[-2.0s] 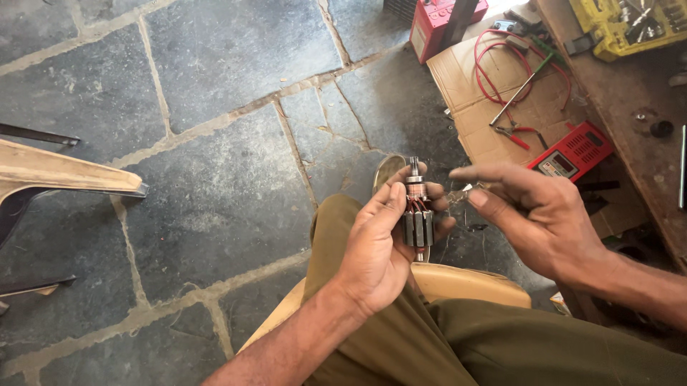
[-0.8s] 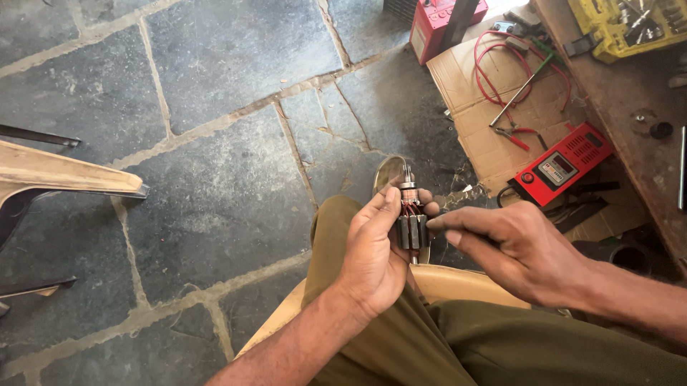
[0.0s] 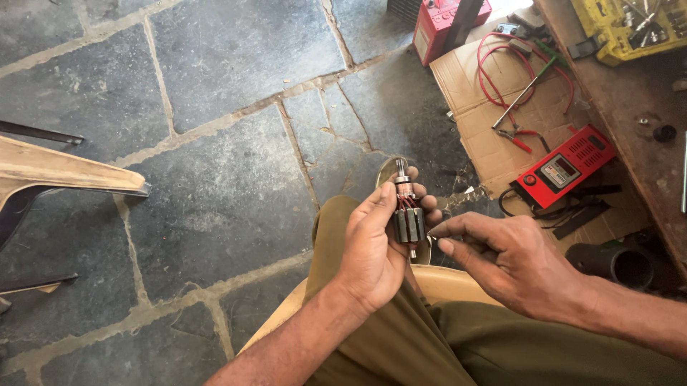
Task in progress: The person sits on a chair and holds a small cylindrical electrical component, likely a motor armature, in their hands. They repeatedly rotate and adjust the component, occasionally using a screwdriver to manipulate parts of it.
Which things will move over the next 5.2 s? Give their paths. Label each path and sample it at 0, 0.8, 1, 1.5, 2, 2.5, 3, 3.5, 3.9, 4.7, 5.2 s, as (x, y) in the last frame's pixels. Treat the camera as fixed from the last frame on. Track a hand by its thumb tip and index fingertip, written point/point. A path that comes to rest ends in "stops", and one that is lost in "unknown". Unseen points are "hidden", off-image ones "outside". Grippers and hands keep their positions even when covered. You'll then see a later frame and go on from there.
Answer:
small motor armature with copper windings: (407, 212) (409, 214) (416, 218) (429, 240) (432, 245) (435, 242) (435, 243) (432, 240) (418, 240) (402, 231) (383, 220)
left hand: (385, 185)/(413, 175) (387, 187)/(411, 179) (404, 193)/(416, 188) (427, 207)/(429, 210) (431, 209)/(434, 215) (426, 211)/(435, 206) (426, 211)/(439, 205) (421, 209)/(435, 200) (410, 201)/(432, 199) (390, 194)/(410, 193) (364, 186)/(385, 191)
right hand: (445, 248)/(436, 230) (435, 259)/(434, 252) (437, 264)/(439, 256) (450, 258)/(448, 243) (446, 242)/(447, 224) (449, 229)/(455, 215) (448, 225)/(457, 220) (450, 225)/(459, 220) (469, 253)/(437, 223) (442, 268)/(428, 252) (423, 268)/(406, 235)

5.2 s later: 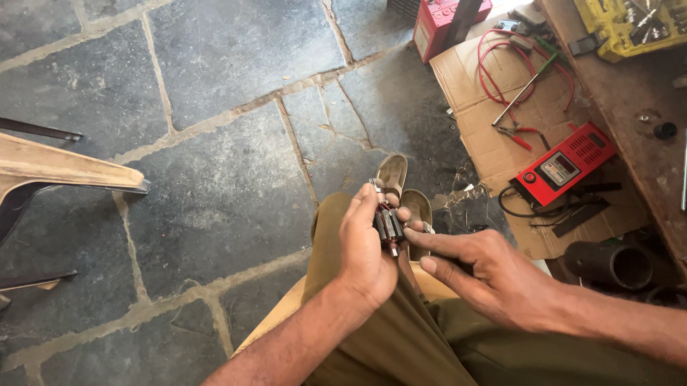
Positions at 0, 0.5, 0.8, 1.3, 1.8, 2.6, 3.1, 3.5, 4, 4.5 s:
small motor armature with copper windings: (385, 218) (215, 153) (66, 211) (187, 200) (421, 178) (397, 194) (399, 188) (403, 192) (424, 190) (438, 190)
left hand: (367, 184)/(387, 189) (167, 136)/(187, 137) (91, 140)/(106, 141) (24, 142)/(35, 143) (354, 133)/(404, 134) (373, 170)/(391, 175) (395, 173)/(394, 140) (396, 185)/(396, 149) (426, 188)/(417, 150) (437, 190)/(438, 146)
right hand: (426, 265)/(408, 233) (473, 264)/(454, 257) (570, 148)/(557, 151) (545, 137)/(548, 138) (449, 247)/(438, 152) (461, 258)/(434, 247) (439, 245)/(429, 222) (438, 257)/(427, 226) (459, 256)/(449, 232) (465, 229)/(458, 221)

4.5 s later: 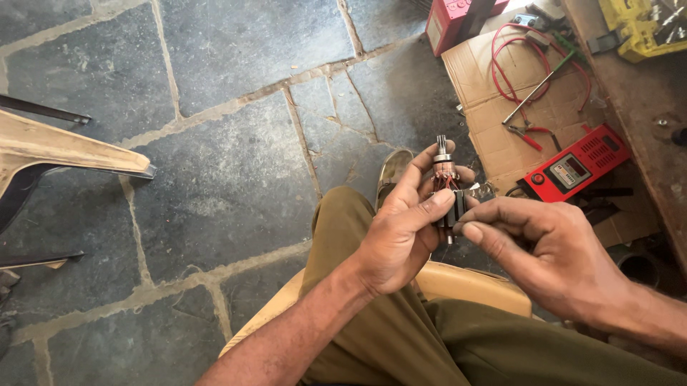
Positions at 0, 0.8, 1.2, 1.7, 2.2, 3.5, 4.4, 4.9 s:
small motor armature with copper windings: (447, 192) (461, 202) (457, 204) (453, 211) (452, 220) (433, 216) (423, 205) (422, 198)
left hand: (445, 192)/(449, 145) (443, 188)/(463, 155) (449, 191)/(464, 160) (457, 220)/(473, 168) (447, 211)/(472, 185) (423, 201)/(448, 181) (416, 186)/(442, 162) (413, 178)/(427, 159)
right hand: (472, 235)/(465, 226) (503, 195)/(477, 196) (508, 198)/(481, 201) (505, 199)/(479, 202) (499, 201)/(486, 191) (478, 244)/(456, 220) (459, 257)/(447, 240) (461, 250)/(444, 245)

